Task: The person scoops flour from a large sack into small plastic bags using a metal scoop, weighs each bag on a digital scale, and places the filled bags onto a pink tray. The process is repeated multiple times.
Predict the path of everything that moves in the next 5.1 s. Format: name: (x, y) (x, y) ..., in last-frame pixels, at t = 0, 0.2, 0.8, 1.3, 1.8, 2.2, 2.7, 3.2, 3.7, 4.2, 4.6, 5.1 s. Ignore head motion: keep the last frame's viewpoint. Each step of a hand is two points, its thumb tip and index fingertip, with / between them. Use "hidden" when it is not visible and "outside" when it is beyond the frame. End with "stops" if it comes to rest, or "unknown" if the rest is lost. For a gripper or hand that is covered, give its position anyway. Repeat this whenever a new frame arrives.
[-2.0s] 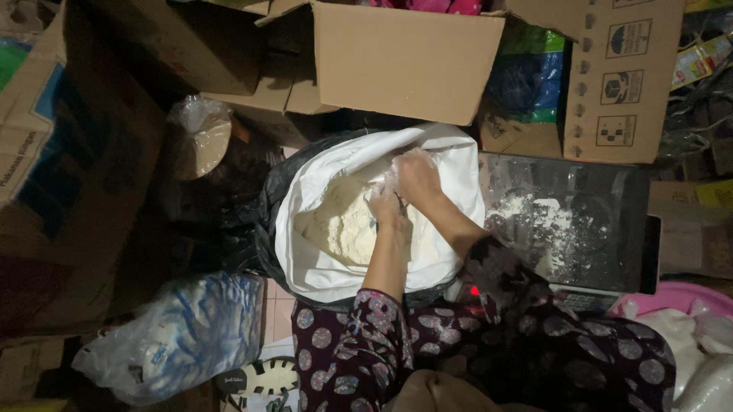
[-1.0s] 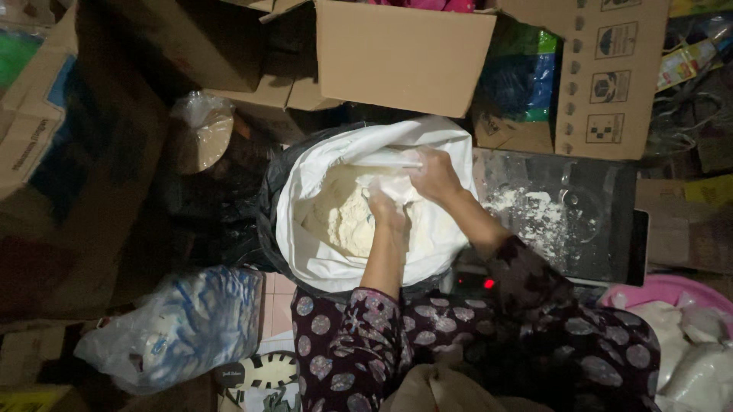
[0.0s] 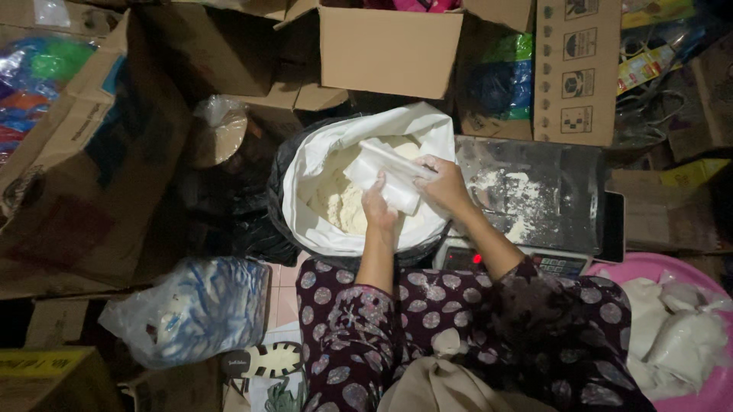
stack of clear plastic bags: (387, 175) (398, 174) (413, 183) (398, 160) (386, 160) (382, 159) (382, 159) (383, 162) (382, 163) stops
single clear plastic bag: hidden hidden hidden hidden hidden hidden hidden hidden (411, 163) (422, 164) (409, 208) (414, 209)
left hand: (383, 173)/(379, 165) (391, 175)/(388, 166) (402, 183)/(400, 185) (379, 169)/(382, 162) (364, 164)/(369, 154) (348, 159)/(361, 148) (367, 164)/(378, 154) (359, 166)/(374, 154) (365, 162)/(377, 152) (368, 164)/(377, 156) (368, 165)/(381, 159) (386, 171)/(394, 174)
right hand: (416, 180)/(412, 165) (419, 179)/(423, 164) (439, 178)/(441, 177) (423, 157)/(422, 155) (400, 181)/(400, 155) (399, 177)/(401, 169) (397, 165)/(407, 165) (402, 164)/(406, 163) (411, 156)/(411, 158) (426, 158)/(428, 147) (431, 213)/(423, 211) (400, 164)/(404, 169)

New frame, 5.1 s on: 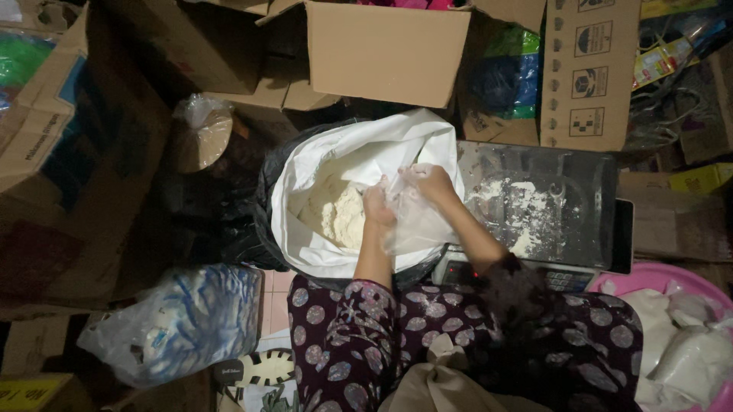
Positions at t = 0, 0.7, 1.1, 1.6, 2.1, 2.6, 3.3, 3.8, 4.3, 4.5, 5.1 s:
stack of clear plastic bags: (376, 167) (398, 167) (379, 167) (371, 168) (394, 172) (411, 170) (409, 183) (431, 218) (439, 304) (442, 325) (432, 323)
single clear plastic bag: (415, 217) (409, 200) hidden hidden hidden hidden hidden hidden hidden hidden hidden
left hand: (385, 175)/(393, 178) (375, 171)/(385, 169) (348, 175)/(369, 157) (349, 167)/(366, 151) (359, 162)/(375, 148) (357, 153)/(378, 141) (395, 185)/(395, 175) (404, 204)/(397, 195) (417, 292)/(423, 257) (415, 315)/(436, 285) (413, 301)/(420, 287)
right hand: (401, 171)/(405, 175) (400, 164)/(413, 164) (391, 183)/(398, 173) (401, 179)/(399, 157) (417, 173)/(418, 158) (431, 169)/(435, 158) (435, 181)/(437, 167) (452, 207)/(456, 191) (459, 286)/(459, 254) (457, 308)/(450, 278) (456, 300)/(457, 284)

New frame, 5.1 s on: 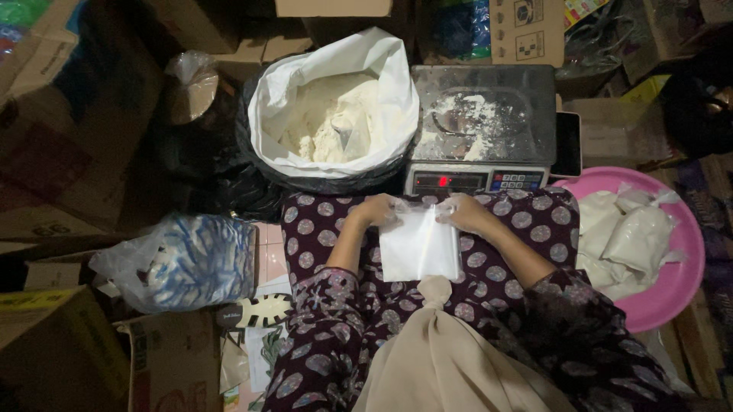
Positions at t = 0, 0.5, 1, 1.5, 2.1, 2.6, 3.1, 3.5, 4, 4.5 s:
single clear plastic bag: hidden hidden hidden hidden (427, 156) (423, 134) (398, 137) (376, 123) (383, 126) (388, 122)
left hand: (399, 224)/(406, 212) (389, 231)/(395, 229) (398, 228)/(390, 218) (399, 219)/(392, 212) (383, 161)/(373, 171) (353, 145)/(346, 141) (361, 119)/(358, 116) (378, 126)/(368, 114) (351, 144)/(344, 146) (397, 129)/(382, 104)
right hand: (439, 220)/(440, 208) (442, 244)/(433, 228) (438, 229)/(439, 220) (436, 215)/(439, 206) (421, 175)/(425, 170) (410, 144)/(411, 144) (391, 143)/(393, 124) (386, 116)/(392, 111) (402, 99)/(403, 94) (395, 104)/(393, 92)

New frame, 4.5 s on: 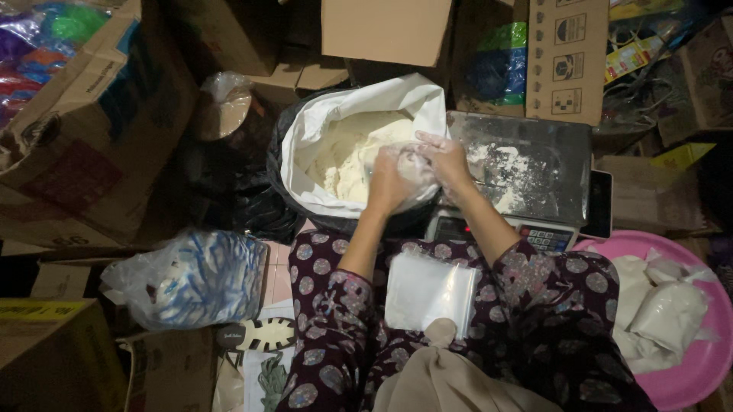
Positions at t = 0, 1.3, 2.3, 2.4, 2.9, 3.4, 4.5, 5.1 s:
single clear plastic bag: (412, 167) (403, 167) (405, 162) (403, 163) (402, 166) (404, 170) (406, 176) (399, 173)
left hand: (421, 176)/(408, 150) (375, 151)/(336, 129) (396, 162)/(389, 171) (396, 161)/(388, 172) (410, 168)/(395, 148) (404, 175)/(399, 169) (399, 162)/(403, 161) (385, 166)/(388, 159)
right hand: (421, 151)/(420, 138) (417, 162)/(422, 164) (422, 144)/(419, 140) (412, 152)/(413, 144) (414, 155)/(412, 156) (411, 157)/(415, 155) (416, 158)/(415, 157) (413, 167)/(413, 169)

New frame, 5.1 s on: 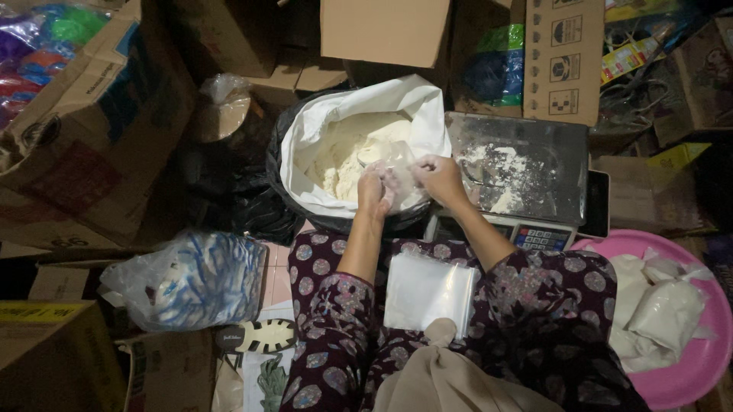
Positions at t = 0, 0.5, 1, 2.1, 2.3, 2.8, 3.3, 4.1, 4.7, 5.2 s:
left hand: (385, 168)/(389, 160) (379, 164)/(385, 168) (404, 179)/(400, 168) (387, 170)/(387, 156) (397, 173)/(391, 160) (392, 178)/(379, 164) (387, 174)/(394, 163) (387, 161)/(393, 162) (381, 159)/(389, 157) (386, 170)/(381, 164)
right hand: (413, 169)/(414, 170) (410, 164)/(410, 175) (424, 152)/(417, 150) (410, 171)/(413, 161) (416, 160)/(414, 151) (416, 169)/(418, 155) (414, 169)/(405, 156) (404, 158)/(398, 157) (406, 160)/(403, 159) (394, 175)/(408, 170)

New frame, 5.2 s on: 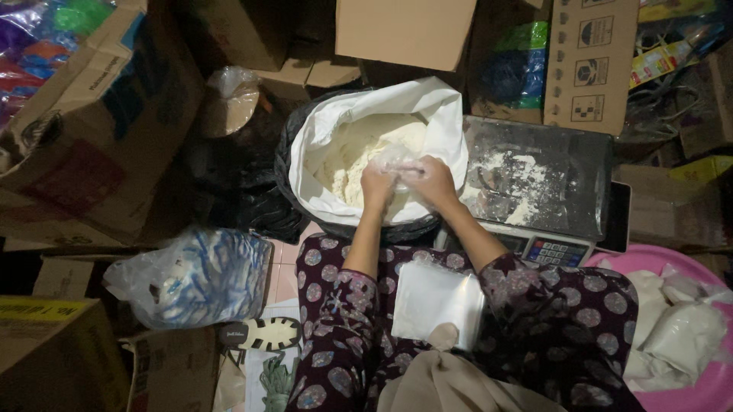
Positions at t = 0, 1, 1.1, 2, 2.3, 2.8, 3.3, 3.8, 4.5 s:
single clear plastic bag: (399, 171) (391, 169) (385, 168) (361, 174) (361, 176) (379, 187) stops
metal scoop: (380, 175) (380, 175) (380, 175) (365, 157) (354, 140) (342, 103) (356, 105) (382, 121) (377, 130)
left hand: (396, 170)/(391, 164) (377, 179)/(375, 173) (369, 177)/(369, 176) (357, 182)/(351, 181) (357, 184)/(354, 183) (386, 174)/(381, 173) (369, 183)/(373, 163) (379, 177)/(364, 166) (373, 182)/(366, 171)
right hand: (404, 175)/(419, 171) (402, 167)/(400, 157) (409, 159)/(405, 153) (387, 182)/(392, 163) (396, 162)/(392, 148) (410, 138)/(392, 111) (408, 131)/(402, 108) (406, 146)/(407, 142) (421, 133)/(425, 135)

